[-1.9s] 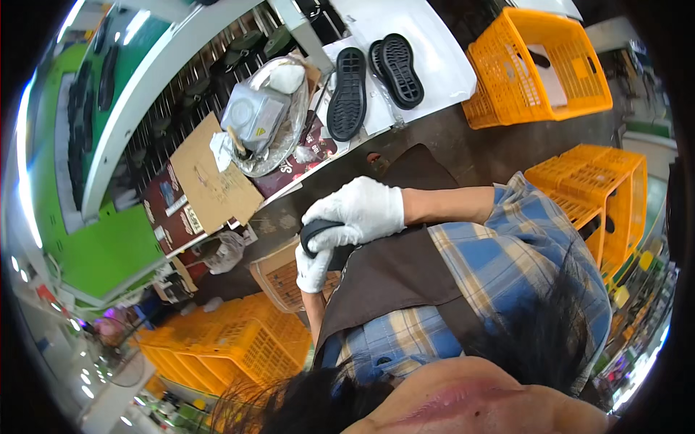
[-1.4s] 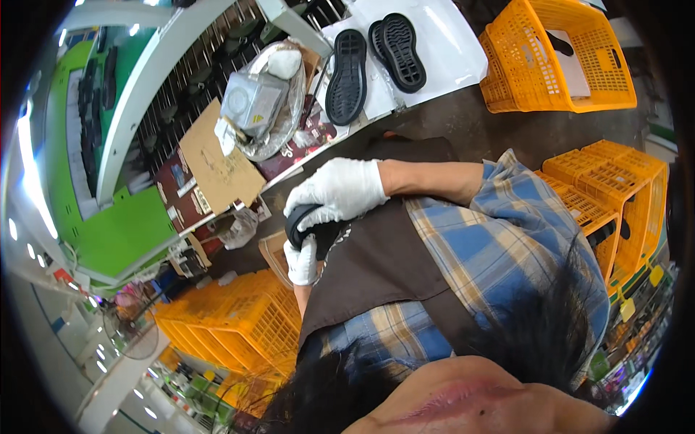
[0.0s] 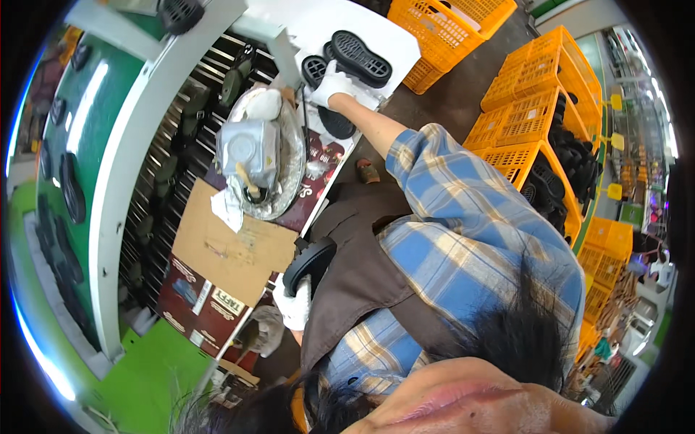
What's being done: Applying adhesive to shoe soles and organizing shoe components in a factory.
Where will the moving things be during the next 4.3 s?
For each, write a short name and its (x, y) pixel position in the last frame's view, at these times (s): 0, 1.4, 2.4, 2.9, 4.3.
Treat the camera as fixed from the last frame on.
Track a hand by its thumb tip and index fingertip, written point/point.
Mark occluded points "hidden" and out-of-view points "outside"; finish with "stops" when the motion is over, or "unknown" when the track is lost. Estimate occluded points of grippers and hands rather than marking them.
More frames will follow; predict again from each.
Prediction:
black rubber shoe sole: (309, 264) (322, 235) (235, 246) (260, 238) (248, 269)
black rubber shoe sole: (328, 99) (357, 99) (252, 218) (285, 203) (172, 163)
left hand: (304, 279)/(300, 268) (317, 253)/(312, 244) (240, 245)/(243, 216) (268, 226)/(266, 213) (233, 275)/(241, 257)
right hand: (308, 91)/(340, 60) (362, 56)/(344, 61) (263, 189)/(229, 192) (238, 147)/(207, 137) (151, 87)/(136, 89)

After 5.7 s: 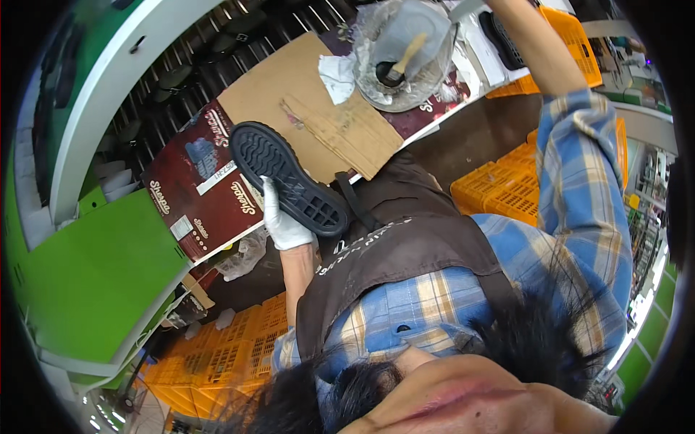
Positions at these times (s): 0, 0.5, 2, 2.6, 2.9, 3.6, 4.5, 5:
black rubber shoe sole: (287, 179) (319, 154) (357, 144) (375, 160) (354, 148) (346, 174) (320, 160) (318, 168)
wooden-handled glue brush: (407, 56) (407, 60) (424, 96) (403, 122) (382, 158) (356, 196) (395, 126) (365, 173)
left hand: (263, 180)/(286, 164) (282, 162)/(321, 134) (323, 142)/(364, 129) (337, 152)/(387, 149) (308, 144)/(359, 135) (305, 145)/(357, 144) (329, 170)/(330, 148) (361, 155)/(350, 146)

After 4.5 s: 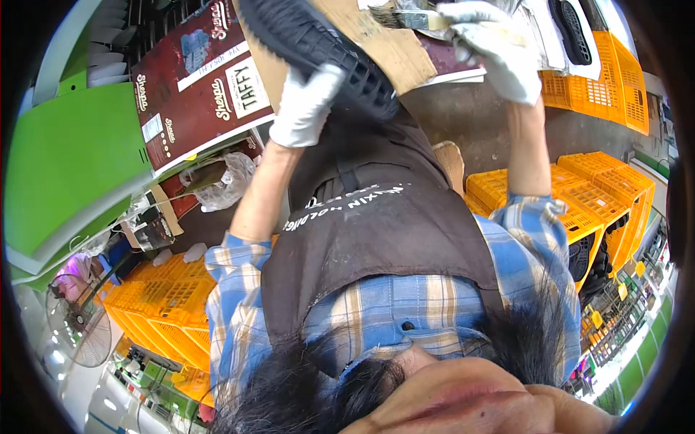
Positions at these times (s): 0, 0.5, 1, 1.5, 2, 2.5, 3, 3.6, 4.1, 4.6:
black rubber shoe sole: (320, 52) (317, 72) (370, 94) (342, 96) (342, 86) (299, 60) (329, 71) (315, 94) (320, 69) (308, 60)
wooden-handled glue brush: (432, 20) (374, 67) (348, 54) (390, 42) (405, 30) (403, 71) (368, 15) (389, 54) (404, 48) (396, 41)
left hand: (328, 64)/(339, 44) (378, 70)/(366, 55) (399, 133)/(396, 110) (292, 64)/(362, 82) (328, 84)/(331, 56) (280, 55)/(283, 31) (341, 97)/(327, 45) (265, 77)/(328, 76) (317, 78)/(319, 51) (303, 66)/(299, 41)
right hand: (464, 33)/(450, 16) (369, 72)/(370, 59) (355, 54)/(348, 52) (400, 57)/(382, 46) (387, 34)/(387, 36) (383, 82)/(375, 73) outside/(380, 4) (394, 60)/(366, 54) (379, 55)/(377, 52) (374, 49)/(366, 31)

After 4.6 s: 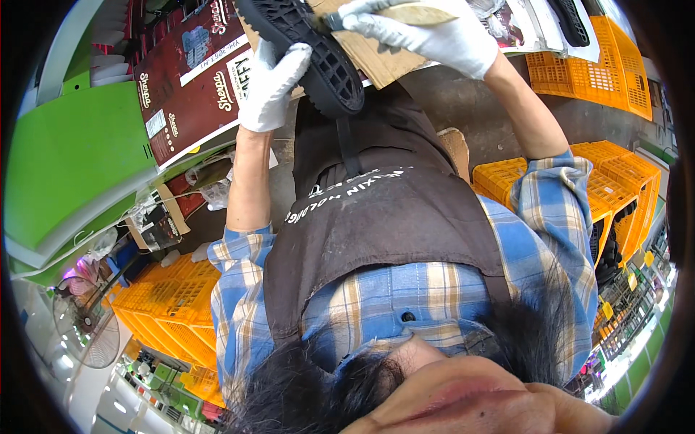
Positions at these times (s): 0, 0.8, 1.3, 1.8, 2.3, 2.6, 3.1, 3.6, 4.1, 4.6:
black rubber shoe sole: (304, 46) (283, 103) (296, 88) (298, 90) (255, 74) (297, 78) (320, 80) (315, 77) (317, 70) (302, 75)
wooden-handled glue brush: (386, 16) (371, 19) (374, 71) (356, 27) (354, 44) (352, 58) (374, 56) (373, 44) (369, 27) (344, 129)
left hand: (300, 50)/(295, 28) (263, 45)/(291, 21) (264, 44)/(276, 23) (263, 45)/(272, 23) (276, 62)/(281, 37) (242, 64)/(311, 62) (270, 66)/(323, 63) (271, 72)/(314, 62) (298, 78)/(303, 48) (259, 73)/(304, 59)
right hand: (365, 25)/(357, 10) outside/(369, 9) (342, 57)/(356, 81) outside/(357, 18) outside (378, 71)/(354, 54) (361, 60)/(349, 43) (360, 59)/(349, 45) (351, 27)/(350, 31) (353, 132)/(325, 131)

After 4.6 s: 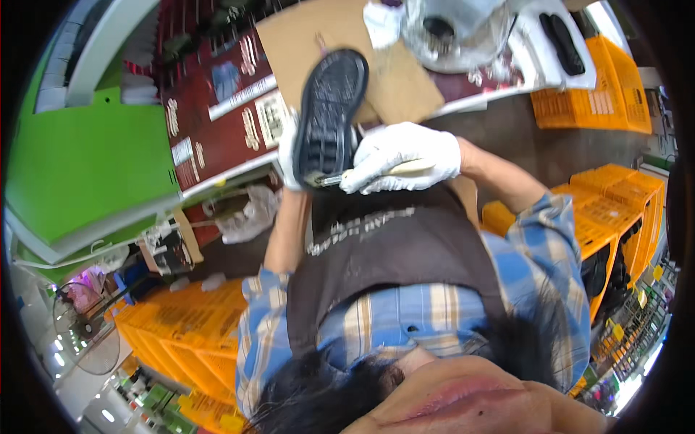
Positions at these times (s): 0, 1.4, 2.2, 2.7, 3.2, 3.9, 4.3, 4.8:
wooden-handled glue brush: (369, 174) (485, 85) (459, 25) (467, 14) stops
right hand: (377, 177)/(352, 175) (467, 88)/(464, 72) (454, 23)/(457, 23) (457, 14)/(465, 18) (457, 17)/(469, 27) (385, 143)/(391, 139) (411, 163)/(417, 158) (564, 231)/(559, 228)

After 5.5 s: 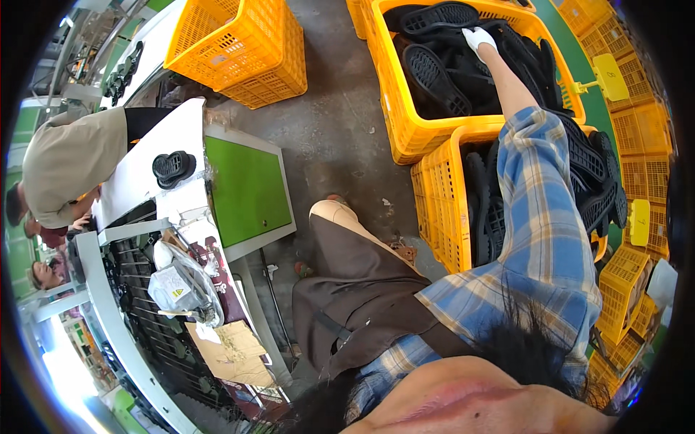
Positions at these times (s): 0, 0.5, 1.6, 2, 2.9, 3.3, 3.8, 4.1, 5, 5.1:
stack of black shoe soles: hidden hidden (328, 158) (338, 157) (292, 160) (294, 159) (302, 174) (312, 185) (334, 241) (336, 221)
left hand: (185, 399)/(182, 397) (239, 291)/(232, 283) (307, 150)/(337, 145) (309, 152)/(348, 145) (255, 165)/(286, 146) (252, 167)/(289, 146) (269, 190)/(295, 158) (266, 201)/(298, 160) (289, 225)/(334, 209) (295, 208)/(341, 194)
right hand: (462, 28)/(470, 27) (472, 8)/(471, 13) (427, 3)/outside (365, 48)/(375, 37) (420, 8)/(432, 11) (429, 16)/(428, 14) (333, 223)/(326, 169) (338, 237)/(338, 187) (482, 72)/(474, 59) (465, 65)/(453, 56)

